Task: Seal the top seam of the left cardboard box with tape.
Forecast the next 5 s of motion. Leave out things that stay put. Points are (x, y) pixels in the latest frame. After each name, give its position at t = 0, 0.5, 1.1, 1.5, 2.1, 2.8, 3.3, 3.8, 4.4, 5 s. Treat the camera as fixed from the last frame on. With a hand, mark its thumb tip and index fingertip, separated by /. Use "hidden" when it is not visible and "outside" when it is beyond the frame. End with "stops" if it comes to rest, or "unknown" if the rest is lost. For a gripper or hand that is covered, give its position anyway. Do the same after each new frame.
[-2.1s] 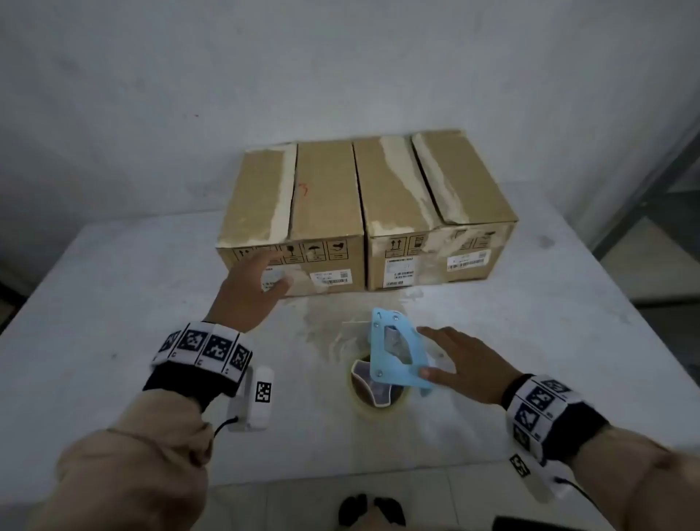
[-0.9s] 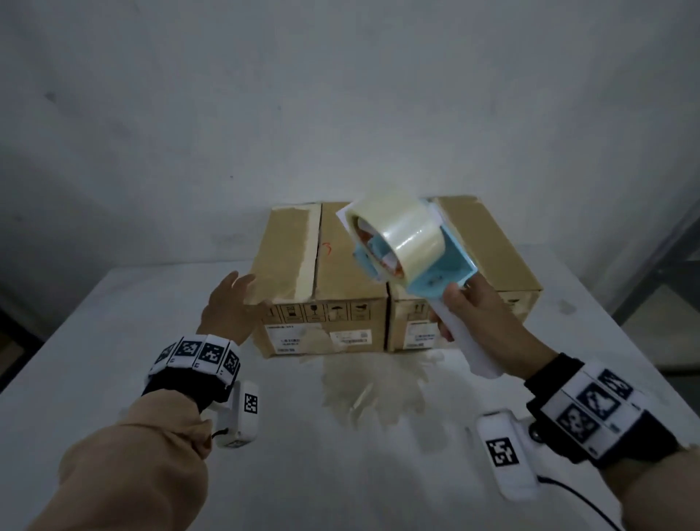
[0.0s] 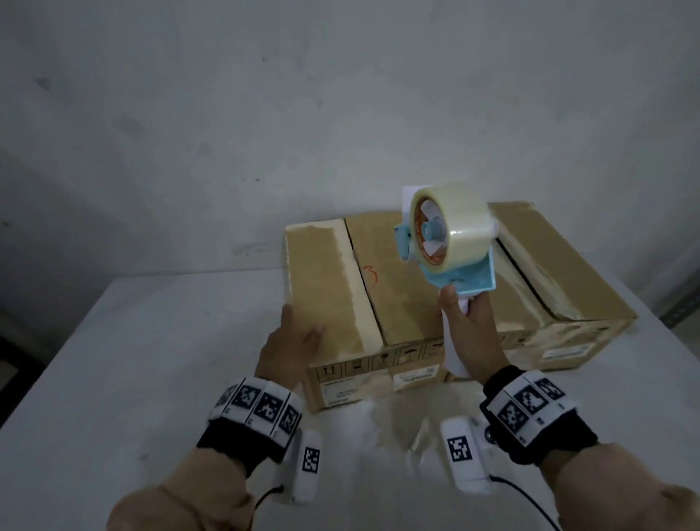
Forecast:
cardboard box marked with a red 3: (366, 307) (347, 336) (339, 371) (337, 380) stops
blue tape dispenser with clear tape roll: (451, 246) (438, 259) (418, 222) (365, 217) (351, 239) (304, 254) (299, 264) (283, 271) (276, 280) (279, 283)
left hand: (321, 323)/(289, 302) (276, 291)/(246, 277) (265, 334)/(230, 318) (258, 271)/(247, 277) (282, 259)/(287, 272) (259, 284)/(266, 285) (239, 277)/(237, 284) (244, 293)/(241, 297) (252, 312)/(256, 317) (242, 329)/(257, 314)
right hand: (444, 285)/(449, 268) (448, 303)/(436, 286) (451, 263)/(424, 264) (408, 266)/(373, 260) (380, 274)/(351, 291) (327, 273)/(331, 276) (325, 282)/(332, 286) (302, 294)/(317, 274) (301, 307)/(302, 278) (297, 307)/(309, 283)

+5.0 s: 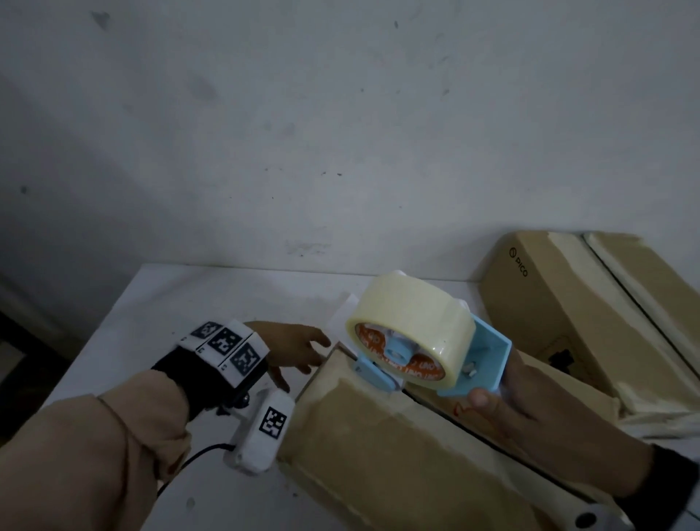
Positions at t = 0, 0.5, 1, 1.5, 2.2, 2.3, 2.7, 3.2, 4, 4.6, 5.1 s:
cardboard box marked with a red 3: (432, 443) (438, 448) (446, 455) (455, 467) (441, 466) (439, 466) (434, 458) (449, 449) (454, 449) (446, 447) (459, 452)
blue tape dispenser with clear tape roll: (421, 339) (423, 345) (434, 372) (524, 425) outside outside outside outside outside outside outside
left hand: (322, 364)/(329, 340) (362, 364)/(363, 341) (353, 362)/(361, 329) (346, 357)/(355, 324) unknown
right hand: (478, 394)/(449, 337) (482, 393)/(456, 334) (462, 384)/(450, 340) (527, 430)/(483, 370) (643, 500)/(560, 409) (657, 510)/(556, 409) (693, 529)/(611, 433) outside outside outside outside

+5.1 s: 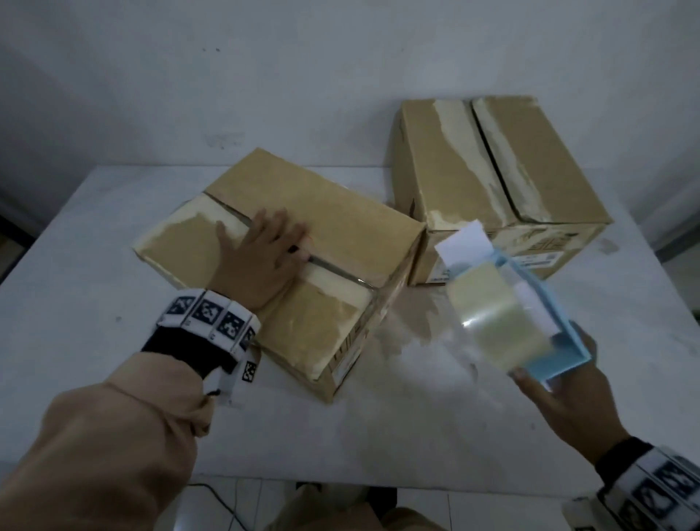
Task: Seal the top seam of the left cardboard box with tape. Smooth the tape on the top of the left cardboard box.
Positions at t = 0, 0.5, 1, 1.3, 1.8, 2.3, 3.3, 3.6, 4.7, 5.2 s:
cardboard box marked with a red 3: (284, 265) (290, 269) (294, 267) (293, 269) (294, 272) (284, 270) (286, 267) (277, 264) (277, 261) (265, 250)
blue tape dispenser with clear tape roll: (512, 312) (449, 349) (409, 320) stops
left hand: (302, 247)/(305, 218) (213, 218)/(198, 198) (195, 215)/(183, 204) (186, 214)/(183, 198) (204, 202)/(188, 209) (224, 218)/(230, 192) (259, 230)/(247, 195) (265, 240)/(269, 214) (214, 206)/(211, 180) (206, 191)/(193, 179)
right hand: (517, 371)/(530, 339) (501, 395)/(489, 346) (380, 277)/(378, 311) (370, 273)/(373, 295) (371, 284)/(374, 306) (389, 281)/(404, 280) (323, 296)/(333, 247) (309, 304)/(324, 273) (309, 298)/(320, 262) (320, 294)/(358, 251)

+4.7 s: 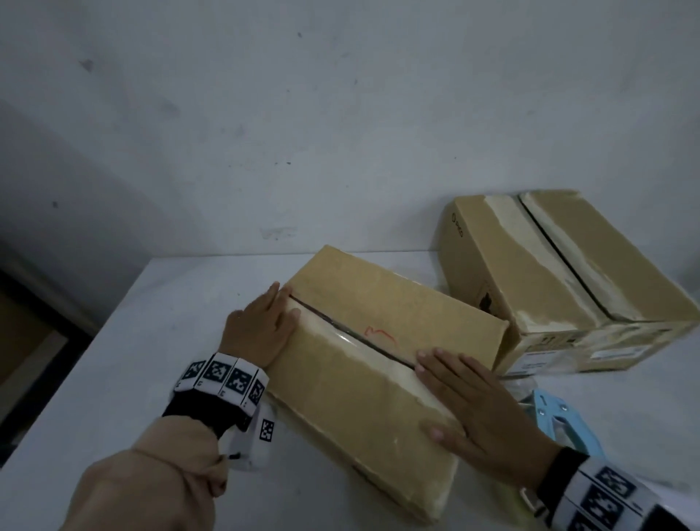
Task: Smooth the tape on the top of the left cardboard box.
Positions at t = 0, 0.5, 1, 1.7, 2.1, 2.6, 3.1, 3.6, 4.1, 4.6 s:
cardboard box marked with a red 3: (366, 367) (354, 356) (355, 358) (356, 355) (343, 353) (326, 339) (326, 341) (324, 322) (329, 333) (337, 327)
left hand: (296, 309)/(287, 281) (286, 293)/(267, 279) (287, 291)/(268, 285) (288, 291)/(274, 268) (371, 362)/(365, 322) (320, 306)/(293, 282) (294, 296)/(274, 272) (313, 328)/(303, 301) (331, 374)/(310, 375) (347, 388)/(315, 366)
right hand: (420, 417)/(414, 368) (442, 418)/(460, 360) (444, 432)/(441, 376) (446, 412)/(455, 351) (398, 412)/(403, 353) (366, 384)/(383, 348) (398, 388)/(394, 337) (350, 367)/(382, 351) (363, 385)/(369, 351) (363, 403)/(366, 359)

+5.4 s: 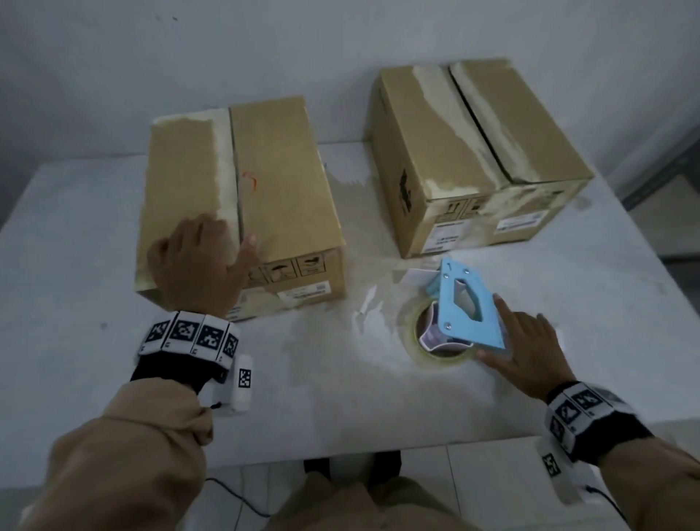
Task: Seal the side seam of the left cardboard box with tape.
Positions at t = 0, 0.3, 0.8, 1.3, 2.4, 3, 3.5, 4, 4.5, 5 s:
blue tape dispenser with clear tape roll: (457, 315) (454, 321) (341, 164) (176, 60) (76, 142) (93, 178) (69, 194) (66, 204) (65, 207) (163, 201)
left hand: (248, 235)/(219, 239) (243, 233)/(220, 238) (231, 237)/(216, 242) (153, 151)/(196, 174) (146, 236)/(156, 243) (102, 245)/(115, 260) (103, 255)/(115, 272) (119, 266)/(124, 282) (129, 271)/(131, 276) (137, 252)/(154, 257)
right hand: (471, 343)/(495, 300) (478, 344)/(487, 292) (413, 204)/(375, 219) (271, 122)/(271, 156) (215, 185)/(220, 145) (197, 226)/(226, 184) (167, 230)/(219, 193) (156, 236)/(211, 198) (160, 233)/(201, 185) (240, 234)/(239, 197)

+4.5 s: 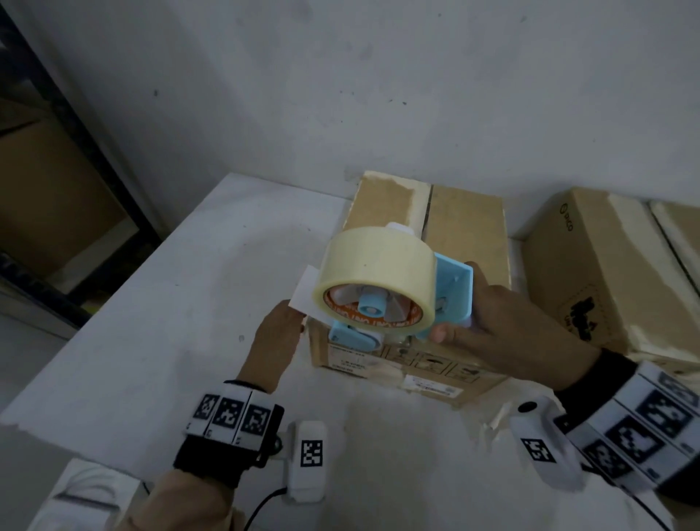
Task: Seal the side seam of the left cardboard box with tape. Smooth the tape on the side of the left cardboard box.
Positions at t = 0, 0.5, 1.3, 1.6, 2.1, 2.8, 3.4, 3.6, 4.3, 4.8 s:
cardboard box marked with a red 3: (416, 290) (417, 292) (416, 279) (409, 278) (422, 280) (425, 276) (423, 278) (418, 276) (402, 274) (402, 274)
blue tape dispenser with clear tape roll: (385, 290) (454, 304) (507, 324) (519, 324) (628, 380) (612, 395) (510, 417) (509, 419) (545, 416) (545, 416)
left hand: (301, 307)/(307, 316) (324, 297)/(333, 305) (341, 281)/(332, 253) (383, 306)/(359, 268) (401, 307)/(363, 270) (417, 317)/(363, 270) (412, 319)/(392, 282) (380, 309)/(369, 271) (379, 337)/(374, 318) (365, 330)/(364, 292)
right hand: (440, 333)/(428, 269) (496, 351)/(463, 293) (564, 387)/(513, 303) (576, 385)/(524, 295) (658, 428)/(628, 367) (647, 446)/(605, 399) (533, 486)/(550, 419) (552, 475)/(542, 415) (406, 361)/(406, 340) (467, 373)/(465, 328)

